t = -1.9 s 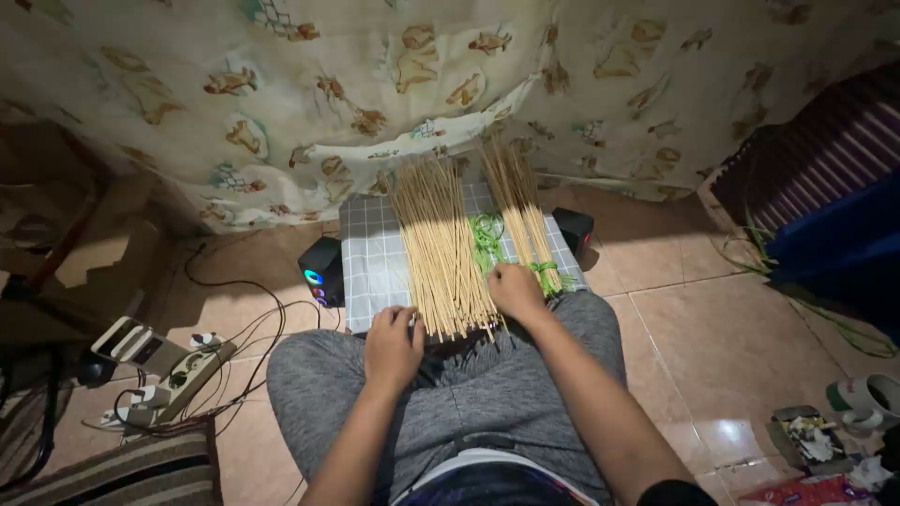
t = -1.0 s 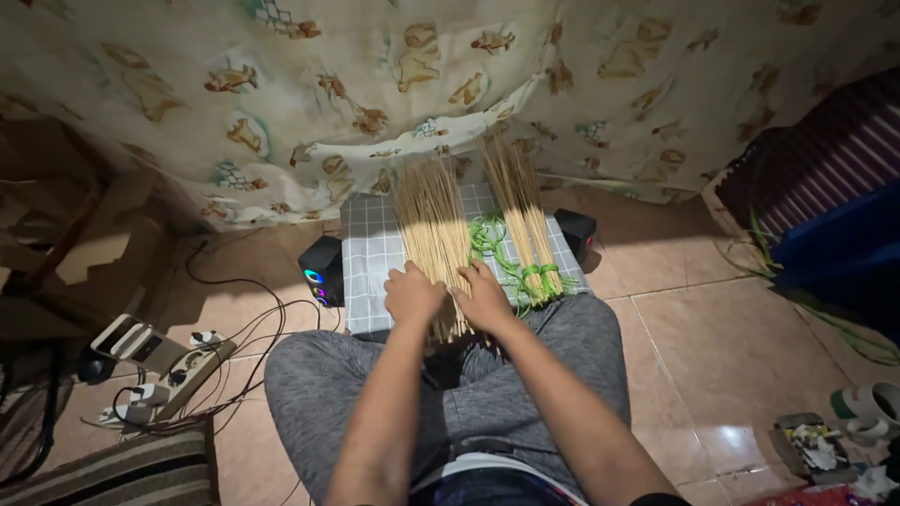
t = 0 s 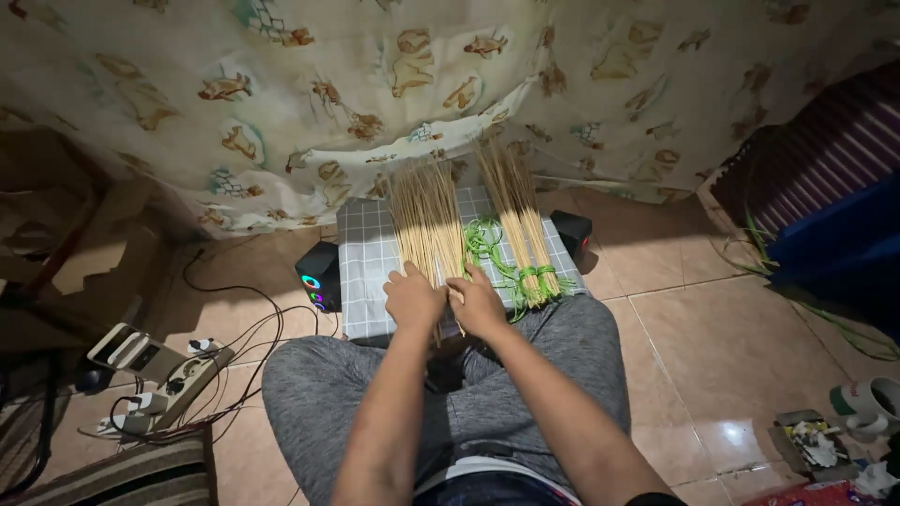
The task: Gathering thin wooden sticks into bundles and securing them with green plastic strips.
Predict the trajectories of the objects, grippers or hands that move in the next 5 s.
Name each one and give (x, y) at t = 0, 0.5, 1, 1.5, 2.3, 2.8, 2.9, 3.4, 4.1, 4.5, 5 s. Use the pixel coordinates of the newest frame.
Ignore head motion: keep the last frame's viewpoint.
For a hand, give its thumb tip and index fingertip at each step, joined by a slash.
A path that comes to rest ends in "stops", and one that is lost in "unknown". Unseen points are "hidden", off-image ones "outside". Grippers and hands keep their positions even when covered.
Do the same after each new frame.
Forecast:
bundle of thin wooden sticks: (415, 246) (412, 246) (412, 241) (411, 239) (406, 232) (410, 236) (412, 238) (407, 253) (459, 143) (470, 147) (383, 147)
bunch of loose wooden sticks: (447, 247) (447, 249) (447, 244) (451, 243) (459, 233) (458, 234) (459, 234) (457, 232) (434, 241) stops
left hand: (443, 289)/(404, 268) (440, 286)/(402, 267) (437, 283)/(405, 260) (411, 267)/(394, 255) (396, 272)/(383, 255) (406, 274)/(396, 265) (410, 275)/(400, 267) (421, 278)/(418, 280) (450, 252)/(445, 238) (447, 257)/(441, 247) (415, 240)/(414, 244)
right hand: (451, 298)/(448, 283) (451, 294)/(447, 285) (452, 296)/(446, 284) (452, 298)/(449, 285) (453, 295)/(450, 281) (454, 296)/(450, 281) (453, 296)/(450, 281) (451, 295)/(448, 280) (416, 220)/(422, 211) (415, 220)/(429, 195) (458, 230)/(463, 203)

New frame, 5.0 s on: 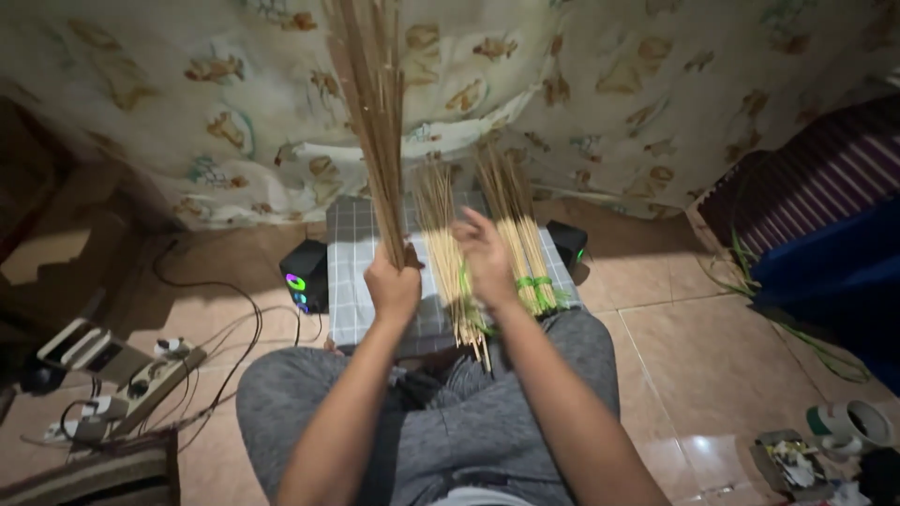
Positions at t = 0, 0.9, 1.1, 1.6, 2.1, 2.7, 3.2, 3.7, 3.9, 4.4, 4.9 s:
bundle of thin wooden sticks: (381, 148) (432, 170) (433, 169) (449, 175) (478, 178) (522, 173) (481, 117) (371, 143) (291, 122) (189, 131) (91, 145)
green plastic strip: hidden hidden hidden (480, 242) (485, 248) (500, 274) (488, 247) (470, 265) (468, 269) (437, 260) (476, 277)
left hand: (410, 247)/(409, 250) (416, 269)/(413, 262) (416, 269)/(412, 261) (421, 274)/(416, 268) (426, 274)/(424, 267) (449, 278)/(448, 263) (474, 234)/(472, 242) (429, 227)/(431, 244) (381, 218)/(386, 231) (315, 181)/(331, 200) (249, 195)/(269, 207)
right hand: (457, 239)/(463, 210) (482, 322)/(487, 307) (468, 317)/(477, 309) (465, 265)/(471, 272) (477, 267)/(479, 266) (494, 235)/(494, 236) (486, 223)/(484, 212) (487, 294)/(481, 270) (525, 313)/(520, 297) (538, 313)/(542, 269) (731, 370)/(726, 349)

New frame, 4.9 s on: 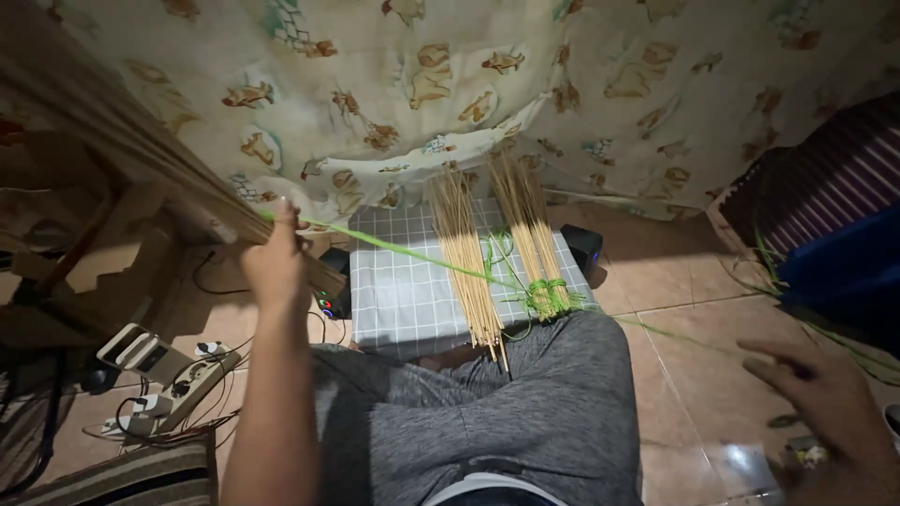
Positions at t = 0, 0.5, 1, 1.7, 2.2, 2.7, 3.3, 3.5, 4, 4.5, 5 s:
bundle of thin wooden sticks: (155, 166) (261, 137) (356, 146) (357, 165) (463, 161) (437, 169) (403, 178) (310, 220) (328, 312) (344, 357) (327, 359)
green plastic strip: (492, 281) (465, 310) (515, 346) (572, 365) (596, 373) (599, 373) (535, 355) (514, 349) (584, 229) (484, 289) (465, 283)
left hand: (284, 207)/(302, 217) (354, 217)/(341, 230) (451, 231)/(454, 234) (467, 260)/(472, 258) (543, 361)/(540, 336) (650, 408)/(667, 377) (624, 391)/(656, 359) (504, 313)/(493, 292) (481, 319)/(474, 303) (492, 338)/(514, 277) (493, 331)/(491, 316)
right hand: (752, 374)/(746, 353) (677, 423)/(707, 339) (515, 272)/(509, 240) (441, 333)/(457, 341) (499, 304)/(503, 319) (494, 314)/(504, 323) (539, 321)/(520, 300) (521, 315)/(528, 304) (601, 247)/(585, 200) (527, 333)/(524, 268) (499, 309)/(522, 261)

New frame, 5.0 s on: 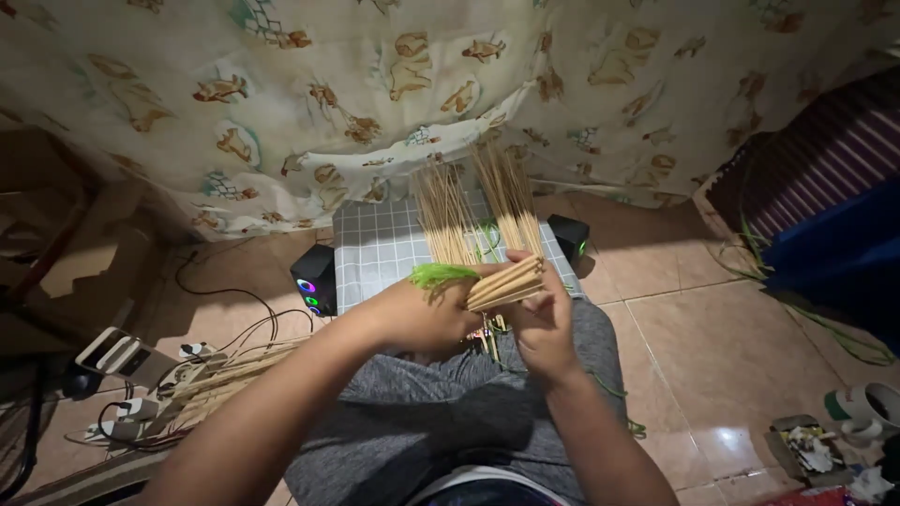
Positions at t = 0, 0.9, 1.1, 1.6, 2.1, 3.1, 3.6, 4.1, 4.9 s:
bundle of thin wooden sticks: (309, 360) (261, 292) (314, 338) (316, 342) (253, 325) (257, 374) (248, 378) (281, 393) (270, 408)
green plastic strip: (450, 277) (513, 290) (522, 329) (507, 367) (507, 349) (464, 344) (450, 339) (470, 343) (428, 295)
left hand: (479, 325)/(477, 309) (463, 261)/(449, 269) (475, 318)/(474, 320) (463, 340)/(466, 345) (454, 330)/(447, 334) (423, 336)/(420, 327) (415, 304)/(403, 308) (437, 336)/(441, 331) (426, 328)/(406, 333)
right hand: (485, 302)/(508, 253) (557, 334)/(542, 316) (514, 246)/(506, 239) (495, 315)/(496, 321) (543, 374)/(538, 362) (484, 444)/(482, 431) (486, 372)/(462, 340) (477, 323)/(472, 331) (469, 346)/(460, 354)

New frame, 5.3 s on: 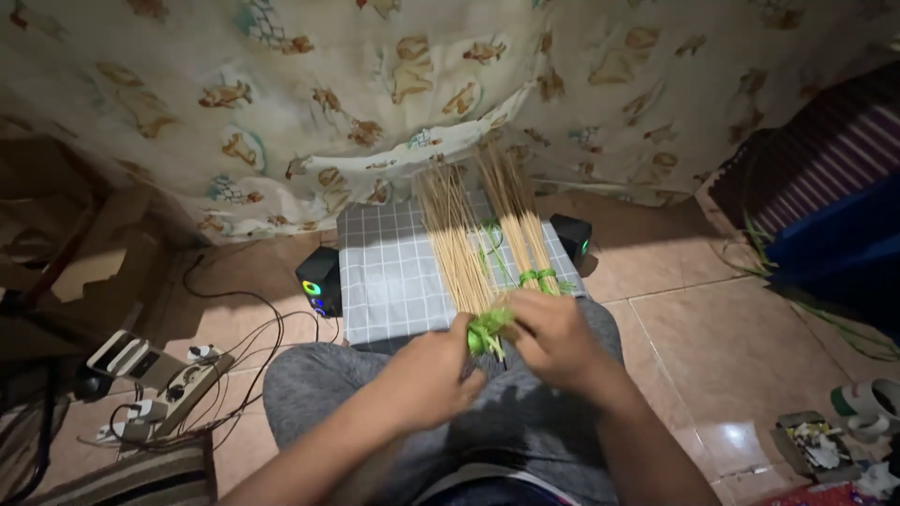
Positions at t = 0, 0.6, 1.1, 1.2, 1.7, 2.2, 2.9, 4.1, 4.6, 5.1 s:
bundle of thin wooden sticks: (429, 401) (462, 402) (456, 408) (456, 409) (451, 409) (455, 412) (460, 425) (459, 416) (460, 412) (450, 389)
green plastic strip: (487, 330) (491, 320) (472, 325) (462, 327) (486, 321) (498, 316) (493, 308) (494, 312) (492, 333) (482, 317)
left hand: (474, 374)/(465, 322) (485, 299)/(474, 328) (476, 302)/(475, 304) (480, 304)/(478, 303) (467, 304)/(481, 287) (484, 299)/(494, 314) (494, 308)/(498, 299) (488, 317)/(495, 317) (445, 283)/(447, 284) (482, 408)/(478, 346)
right hand: (494, 319)/(500, 333) (490, 290)/(502, 311) (485, 309)/(471, 284) (470, 323)/(460, 303) (477, 319)/(465, 315) (488, 313)/(479, 306) (501, 292)/(509, 254) (496, 322)/(491, 312) (520, 348)/(520, 339) (512, 333)/(511, 328)

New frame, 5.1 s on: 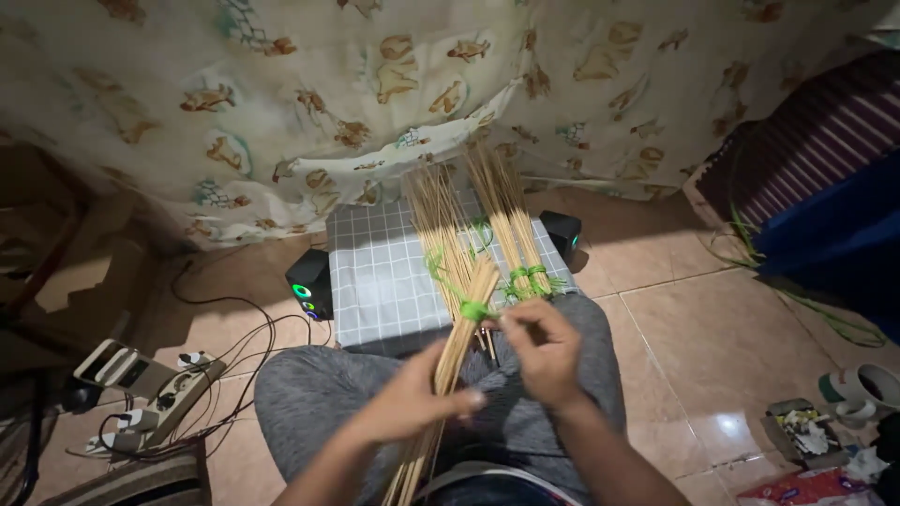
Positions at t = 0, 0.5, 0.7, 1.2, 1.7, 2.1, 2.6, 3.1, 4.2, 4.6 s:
bundle of thin wooden sticks: (444, 382) (283, 350) (346, 326) (544, 212) (506, 205) stops
green plastic strip: (474, 309) (502, 417) (522, 386) (573, 288) (524, 263) stops
left hand: (476, 400)/(472, 340) (438, 368)/(429, 370) (455, 353)/(454, 344) (390, 330)/(376, 304) (414, 348)/(403, 321) (445, 357)/(445, 331) (473, 301)/(462, 278) (478, 309)/(463, 292) (462, 316)/(448, 308) (458, 320)/(451, 308)
right hand: (505, 326)/(503, 321) (495, 396)/(482, 347) (508, 387)/(495, 359) (560, 290)/(574, 257) (526, 270)/(533, 244) (508, 284)/(515, 274) (500, 275)/(497, 263) (505, 278)/(501, 270) (498, 304)/(500, 295) (484, 306)/(490, 299)

